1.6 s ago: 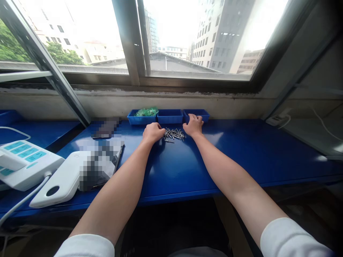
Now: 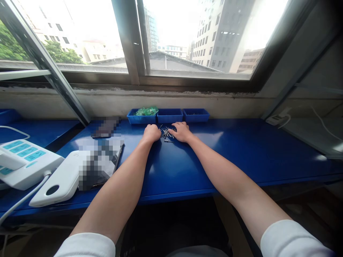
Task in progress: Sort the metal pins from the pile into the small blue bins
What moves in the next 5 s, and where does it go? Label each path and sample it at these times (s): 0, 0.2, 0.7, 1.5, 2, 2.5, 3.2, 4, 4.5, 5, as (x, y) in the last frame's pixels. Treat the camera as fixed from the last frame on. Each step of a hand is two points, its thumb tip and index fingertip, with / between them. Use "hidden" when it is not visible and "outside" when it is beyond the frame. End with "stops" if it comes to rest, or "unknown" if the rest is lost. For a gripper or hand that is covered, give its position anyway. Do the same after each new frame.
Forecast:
small metal pin: hidden hidden (167, 126) (171, 124) (192, 111) hidden hidden hidden hidden hidden
small metal pin: (167, 141) (167, 141) (167, 141) (167, 141) (167, 141) (171, 141) (171, 127) (178, 114) hidden hidden
left hand: (160, 131)/(158, 131) (159, 132)/(158, 132) (166, 127)/(168, 127) (168, 124)/(169, 126) (167, 130)/(168, 129) (170, 141)/(170, 139) (170, 128)/(170, 127) (166, 123)/(164, 121) (170, 131)/(166, 127) (169, 131)/(168, 131)
right hand: (168, 130)/(171, 125) (168, 129)/(171, 125) (169, 128)/(166, 127) (174, 123)/(174, 124) (185, 124)/(189, 114) (184, 126)/(189, 115) (172, 127)/(171, 130) (179, 120)/(178, 115) (184, 124)/(187, 115) (171, 131)/(172, 130)

